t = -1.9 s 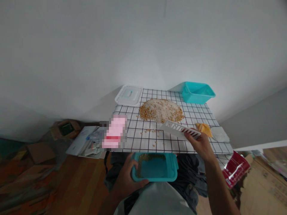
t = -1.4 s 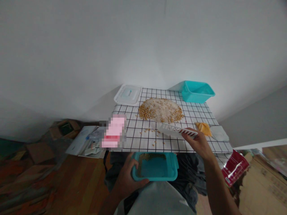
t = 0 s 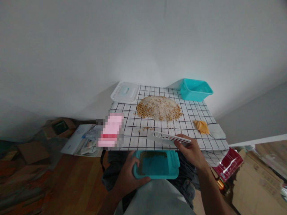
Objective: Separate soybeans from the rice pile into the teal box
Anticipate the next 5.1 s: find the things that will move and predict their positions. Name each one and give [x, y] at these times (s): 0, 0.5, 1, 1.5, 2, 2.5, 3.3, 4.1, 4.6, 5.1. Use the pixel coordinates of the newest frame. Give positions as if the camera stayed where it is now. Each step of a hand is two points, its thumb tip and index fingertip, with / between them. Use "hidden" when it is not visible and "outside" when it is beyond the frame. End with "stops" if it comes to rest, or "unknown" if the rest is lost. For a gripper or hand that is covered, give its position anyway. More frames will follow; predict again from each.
white slotted plastic scraper: [168, 139] [168, 129] [168, 132] [163, 142] [165, 126] [159, 127] [154, 131] [154, 139] [165, 151] [183, 140]
teal plastic box with soybeans: [156, 164] [154, 165] [154, 164] [154, 164] [152, 165] [150, 164] [149, 164] [149, 164] [155, 164] [162, 164]
left hand: [147, 176]/[137, 168] [145, 178]/[135, 169] [144, 177]/[135, 168] [144, 177]/[135, 169] [143, 177]/[133, 169] [140, 177]/[131, 169] [139, 178]/[130, 169] [139, 176]/[129, 169] [145, 177]/[136, 168] [152, 176]/[143, 166]
right hand: [175, 141]/[172, 141] [174, 132]/[172, 132] [174, 136]/[170, 134] [170, 145]/[167, 146] [169, 130]/[167, 128] [164, 130]/[161, 129] [160, 132]/[158, 132] [161, 139]/[156, 139] [172, 151]/[167, 150] [189, 144]/[184, 142]

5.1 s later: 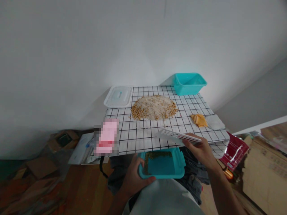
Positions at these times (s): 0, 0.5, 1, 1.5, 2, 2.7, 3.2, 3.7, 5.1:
white slotted plastic scraper: [178, 137] [135, 135] [153, 127] [164, 128] [167, 122] [191, 105] [187, 109] [196, 103] [208, 130]
teal plastic box with soybeans: [161, 164] [154, 166] [153, 165] [156, 164] [161, 164] [170, 165] [171, 164] [176, 162] [177, 164]
left hand: [153, 176]/[143, 168] [147, 176]/[137, 170] [145, 174]/[136, 170] [147, 175]/[138, 170] [152, 177]/[143, 170] [161, 180]/[151, 169] [162, 178]/[152, 168] [168, 174]/[158, 164] [170, 179]/[159, 167]
right hand: [184, 140]/[180, 139] [142, 141]/[137, 138] [157, 133]/[156, 130] [171, 132]/[168, 130] [174, 122]/[171, 122] [195, 107]/[195, 107] [192, 110]/[190, 110] [201, 105]/[200, 106] [214, 138]/[214, 133]

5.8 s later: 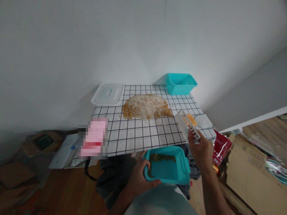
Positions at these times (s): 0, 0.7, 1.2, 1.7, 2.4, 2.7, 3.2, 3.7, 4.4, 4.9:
white slotted plastic scraper: [187, 126] [202, 118] [203, 113] [195, 111] [183, 108] [176, 107] [183, 108] [175, 111] [190, 117] [193, 132]
teal plastic box with soybeans: [167, 165] [169, 163] [167, 163] [166, 164] [166, 163] [166, 163] [167, 162] [167, 162] [169, 159] [168, 159]
left hand: [158, 180]/[148, 170] [162, 179]/[150, 166] [159, 179]/[148, 167] [159, 180]/[147, 167] [159, 179]/[149, 168] [159, 179]/[148, 168] [160, 178]/[149, 166] [159, 176]/[149, 165] [161, 170]/[151, 162] [159, 170]/[151, 163]
right hand: [190, 133]/[190, 130] [206, 119]/[208, 118] [207, 109]/[210, 113] unknown

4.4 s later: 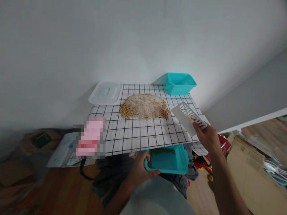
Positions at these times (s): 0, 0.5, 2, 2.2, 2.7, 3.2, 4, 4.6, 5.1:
white slotted plastic scraper: [188, 118] [190, 133] [191, 128] [189, 130] [180, 120] [188, 127] [190, 132] [196, 128] [189, 144]
right hand: [195, 124]/[193, 122] [199, 138]/[196, 135] [199, 134]/[196, 130] [198, 134]/[194, 130] [189, 124]/[186, 121] [197, 132]/[193, 129] [200, 137]/[195, 132] [204, 132]/[201, 129] [199, 148]/[193, 144]

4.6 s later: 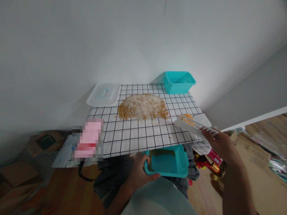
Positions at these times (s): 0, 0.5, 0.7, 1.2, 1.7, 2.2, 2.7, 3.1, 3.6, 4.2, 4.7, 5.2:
white slotted plastic scraper: [195, 127] [188, 145] [189, 137] [187, 132] [162, 128] [142, 125] [139, 123] [150, 133] [172, 125] [149, 121] [161, 101] [182, 115]
teal plastic box with soybeans: [166, 161] [169, 161] [168, 161] [163, 161] [151, 166] [138, 172] [138, 170] [149, 168] [155, 167] [154, 168] [155, 166] [166, 163]
left hand: [158, 174]/[148, 165] [160, 173]/[150, 163] [159, 174]/[149, 164] [154, 175]/[145, 166] [144, 180]/[134, 172] [130, 187]/[120, 183] [130, 184]/[120, 181] [141, 182]/[131, 175] [146, 182]/[137, 174] [145, 184]/[136, 176] [146, 181]/[137, 172] [157, 176]/[147, 166]
right hand: [204, 132]/[200, 129] [198, 148]/[192, 145] [199, 143]/[194, 139] [192, 141]/[190, 134] [161, 144]/[157, 125] [138, 136]/[137, 131] [133, 130]/[135, 125] [152, 138]/[152, 136] [181, 128]/[188, 124] [158, 117]/[153, 116] [171, 101]/[168, 99] [188, 116]/[185, 112]

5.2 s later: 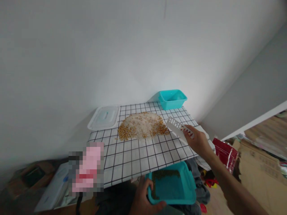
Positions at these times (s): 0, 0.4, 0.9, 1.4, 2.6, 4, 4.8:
white slotted plastic scraper: [179, 130] [178, 132] [183, 138] [189, 147] [191, 155] [173, 155] [182, 133]
teal plastic box with soybeans: [171, 185] [170, 184] [170, 183] [173, 181] [177, 180] [161, 185] [170, 183]
left hand: [164, 202]/[152, 192] [162, 202]/[151, 192] [162, 200]/[151, 191] [165, 197]/[154, 188] [169, 193]/[158, 186] [153, 200]/[142, 196] [164, 199]/[151, 190]
right hand: [185, 131]/[182, 127] [184, 134]/[182, 130] [189, 140]/[186, 135] [196, 150]/[194, 145] [199, 158]/[196, 153] [181, 156]/[177, 152] [188, 135]/[187, 130]

